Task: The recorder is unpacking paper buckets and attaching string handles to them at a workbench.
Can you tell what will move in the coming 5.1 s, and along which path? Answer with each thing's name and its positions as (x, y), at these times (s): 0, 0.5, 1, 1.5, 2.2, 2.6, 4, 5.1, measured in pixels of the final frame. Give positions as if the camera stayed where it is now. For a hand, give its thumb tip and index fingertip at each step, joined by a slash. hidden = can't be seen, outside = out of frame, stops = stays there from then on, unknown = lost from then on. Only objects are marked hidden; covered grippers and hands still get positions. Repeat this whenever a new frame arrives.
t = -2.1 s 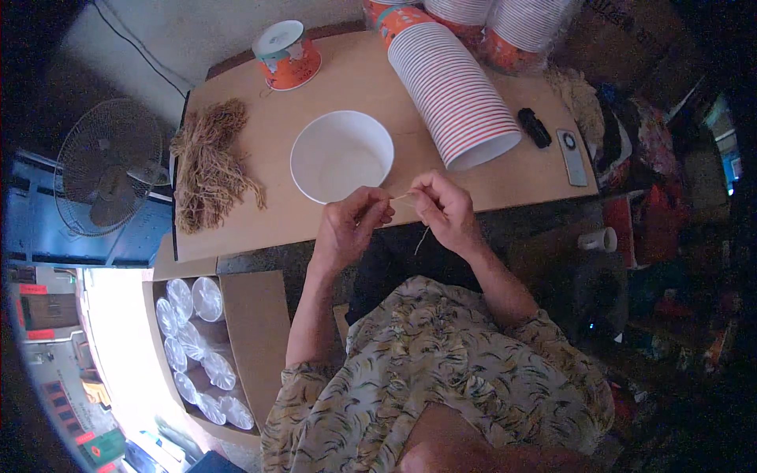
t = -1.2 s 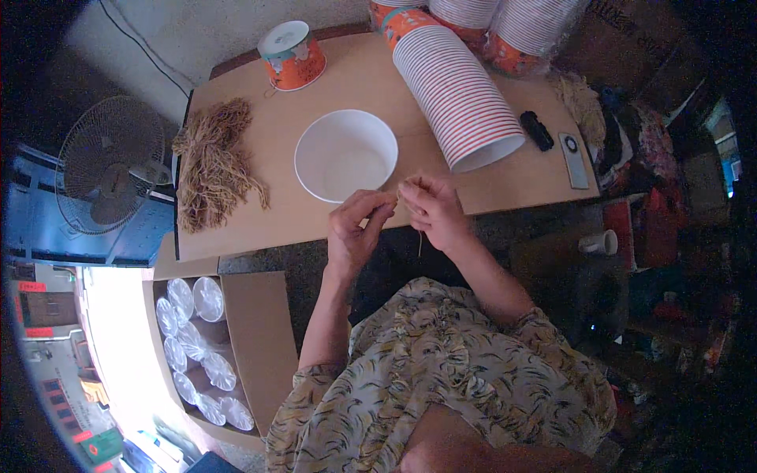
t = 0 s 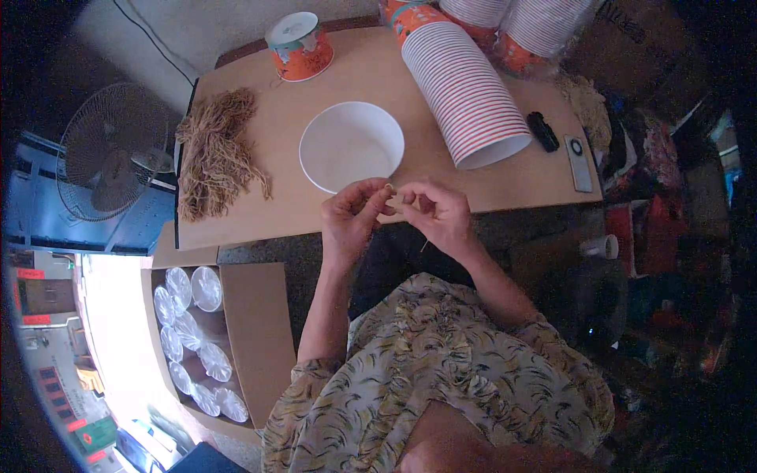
orange paper bucket with white interior: (351, 148) (351, 148) (351, 148) (351, 148) (351, 148) (351, 148) (351, 148) (324, 148)
piece of tan twine: (400, 200) (401, 196) (408, 202) (407, 203) (404, 204) (403, 203) (417, 212) (403, 140)
left hand: (384, 191)/(385, 182) (389, 196)/(389, 190) (396, 202)/(396, 195) (394, 204)/(394, 201) (390, 201)/(390, 198) (390, 200)/(389, 198) (382, 204)/(384, 195) (416, 207)/(407, 180)
right hand: (404, 205)/(405, 194) (406, 198)/(407, 193) (408, 195)/(406, 196) (407, 184)/(403, 186) (403, 197)/(403, 198) (412, 187)/(404, 193) (424, 215)/(429, 215) (452, 167)/(441, 156)

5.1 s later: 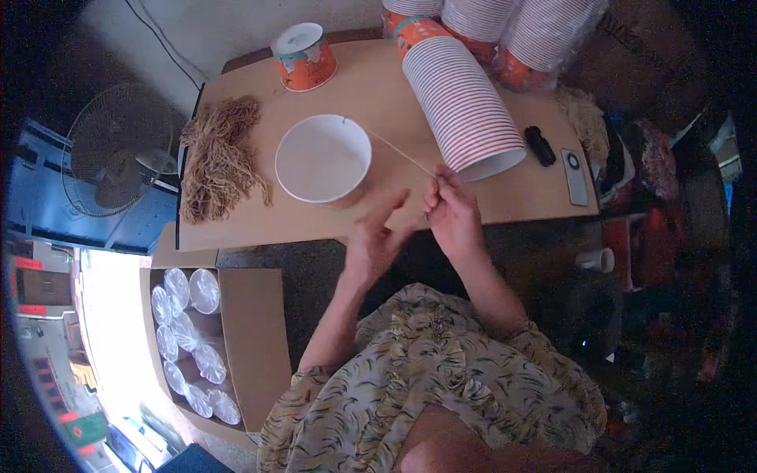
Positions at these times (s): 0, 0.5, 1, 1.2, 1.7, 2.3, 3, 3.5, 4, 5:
orange paper bucket with white interior: (323, 160) (324, 164) (324, 164) (324, 164) (324, 164) (324, 164) (344, 188) (347, 187) (350, 184) (361, 157)
piece of tan twine: (400, 154) (384, 209) (384, 223) (385, 223) (387, 215) (395, 149) (356, 187) (364, 183) (363, 177) (391, 148)
left hand: (410, 219)/(403, 193) (382, 244)/(385, 244) (378, 239)/(376, 235) (371, 242)/(370, 237) (378, 233)/(369, 208) (301, 204)/(295, 179) (353, 244)/(354, 237) (358, 245)/(357, 236) (356, 242)/(358, 231) (368, 214)/(375, 185)
right hand: (446, 181)/(436, 170) (440, 178)/(441, 161) (394, 235)/(396, 232) (396, 224)/(395, 222) (395, 218)/(396, 217) (400, 128)/(402, 128) (374, 215)/(378, 219) (374, 215)/(379, 219) (376, 215)/(382, 218) (389, 186)/(387, 178)

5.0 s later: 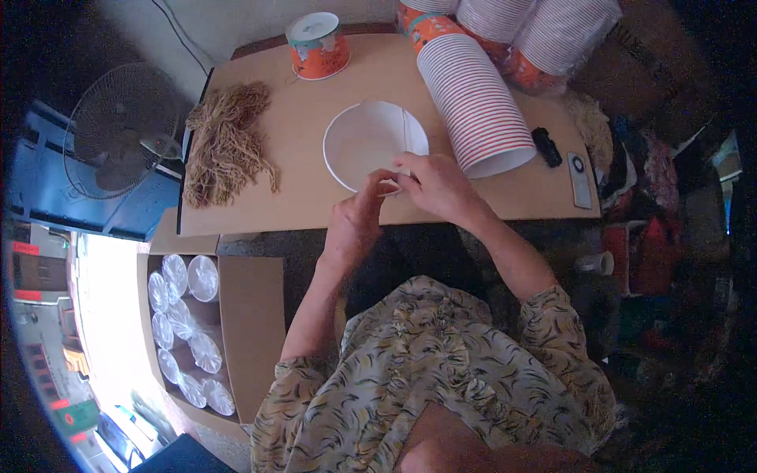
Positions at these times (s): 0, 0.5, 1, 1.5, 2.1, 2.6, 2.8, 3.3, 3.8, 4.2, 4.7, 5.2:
orange paper bucket with white interior: (375, 147) (373, 149) (381, 150) (389, 149) (397, 147) (403, 141) stops
piece of tan twine: (405, 140) (399, 149) (388, 153) (411, 160) (409, 170) (412, 158) (420, 170) (423, 178) (431, 156) (425, 157) (421, 164) (416, 179)
left hand: (379, 204)/(387, 175) (383, 199)/(385, 171) (398, 195)/(387, 189) (394, 192)/(394, 192) (394, 175)/(390, 166) (414, 181)/(414, 173) (415, 182)/(417, 177) (411, 184)/(417, 177) (410, 182)/(416, 183) (411, 187)/(412, 178) (409, 188)/(407, 178) (402, 181)/(402, 182)
right hand: (401, 177)/(399, 169) (397, 195)/(400, 192) (402, 208)/(399, 201) (411, 205)/(406, 199) (426, 206)/(427, 204) (420, 178)/(416, 176) (428, 162)/(423, 170) (435, 170)/(437, 177) (434, 166)/(431, 163) (421, 170)/(422, 174) (420, 172)/(421, 176) (427, 191)/(424, 180)

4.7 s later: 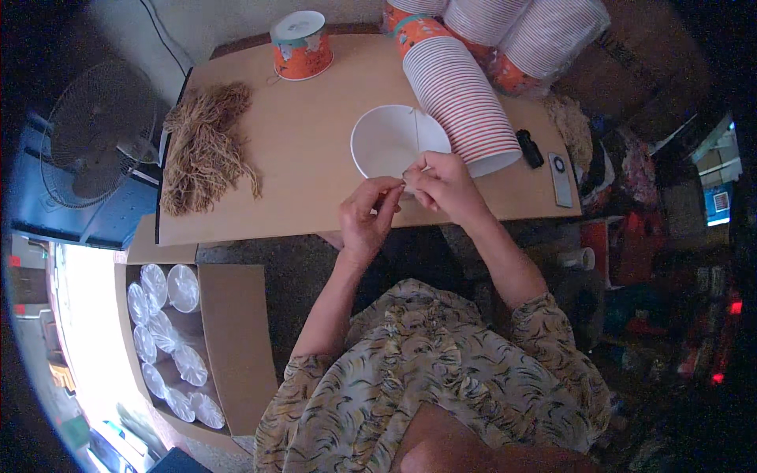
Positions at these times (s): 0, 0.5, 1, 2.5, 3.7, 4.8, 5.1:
piece of tan twine: (412, 166) (407, 181) (410, 178) stops
right hand: (410, 174)/(411, 178) (418, 193)/(415, 182) (413, 187)/(415, 183) (412, 174)/(409, 176) (412, 184)/(413, 184) (412, 182)/(411, 180) (419, 174)/(417, 175)

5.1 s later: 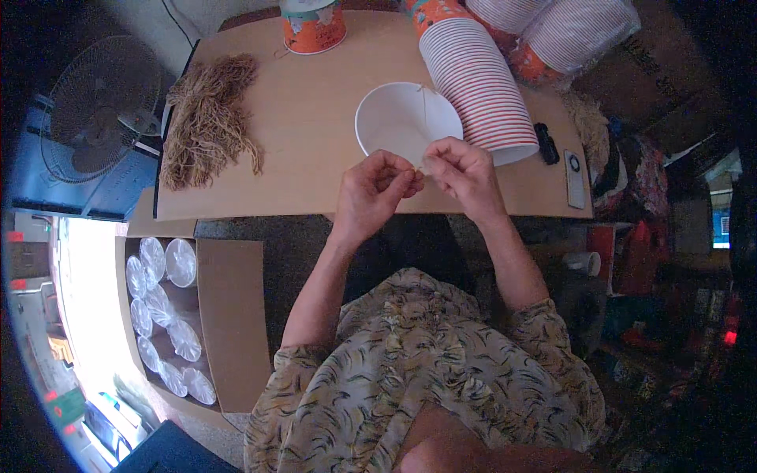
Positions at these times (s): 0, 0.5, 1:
piece of tan twine: (422, 163) (424, 156) (448, 139)
left hand: (409, 172)/(408, 171) (416, 174)/(419, 167) (410, 189)/(413, 181)
right hand: (428, 160)/(425, 161) (428, 161)/(424, 160) (451, 152)/(451, 150)

